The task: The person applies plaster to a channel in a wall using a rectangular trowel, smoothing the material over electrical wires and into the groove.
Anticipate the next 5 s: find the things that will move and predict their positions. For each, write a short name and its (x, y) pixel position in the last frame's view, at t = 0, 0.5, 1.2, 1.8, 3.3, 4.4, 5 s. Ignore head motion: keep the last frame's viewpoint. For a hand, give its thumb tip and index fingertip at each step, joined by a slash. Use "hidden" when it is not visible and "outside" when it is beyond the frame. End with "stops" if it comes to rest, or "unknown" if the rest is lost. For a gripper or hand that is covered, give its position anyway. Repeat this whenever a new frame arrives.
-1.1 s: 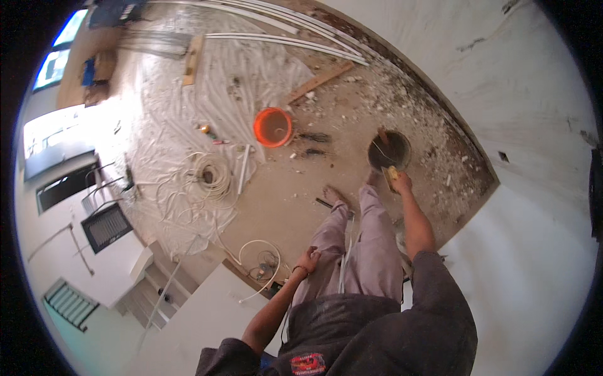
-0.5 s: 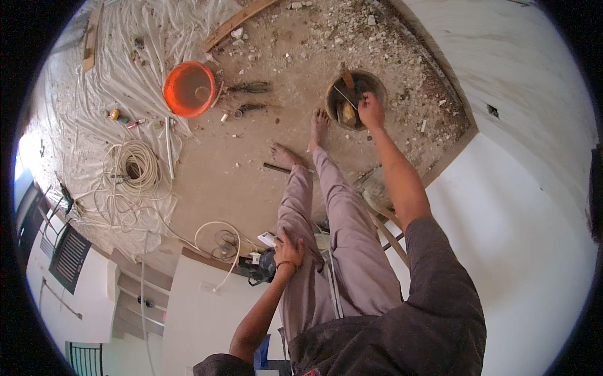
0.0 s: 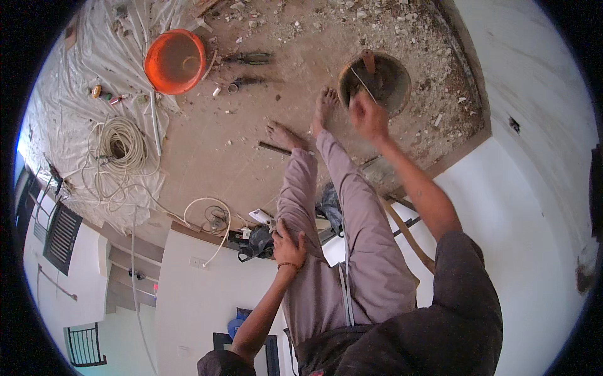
yellow sponge: (367, 108) (369, 113) (251, 102) (188, 60) (182, 64) stops
pointed trowel with wooden handle: (370, 68) (370, 68) (370, 68) (370, 68) (369, 68) (179, 54) (209, 47)
left hand: (301, 233)/(278, 220) (272, 222)/(255, 211) (237, 211)/(227, 204) (196, 203)/(194, 195) (244, 215)/(239, 210) (230, 207)/(226, 203) (212, 206)/(211, 199)
right hand: (351, 105)/(357, 103) (367, 124)/(379, 118) (262, 116)/(266, 99) (192, 47)/(196, 40) (371, 69)/(371, 60) (187, 59)/(192, 50) (216, 57)/(221, 42)

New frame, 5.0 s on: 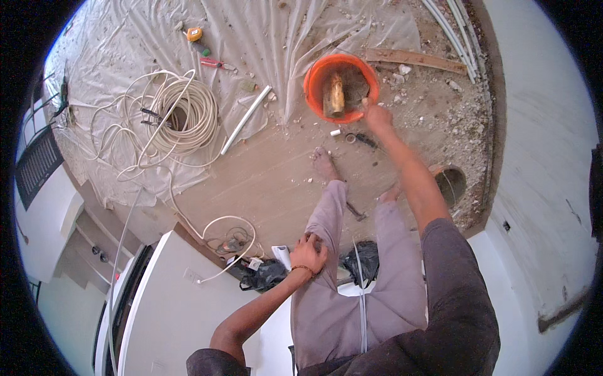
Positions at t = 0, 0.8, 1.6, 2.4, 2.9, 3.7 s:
pointed trowel with wooden handle: (362, 97) (354, 118) (352, 96) (399, 102) (527, 233) (494, 298)
left hand: (325, 247)/(317, 238) (321, 243)/(313, 235) (322, 247)/(316, 239) (338, 252)/(327, 244) (345, 248)/(332, 234) (489, 227)/(485, 212)
right hand: (360, 109)/(367, 98) (344, 90)/(346, 78) (353, 105)/(356, 97) (391, 142)/(398, 124) (501, 245)/(518, 239) (488, 301)/(484, 295)

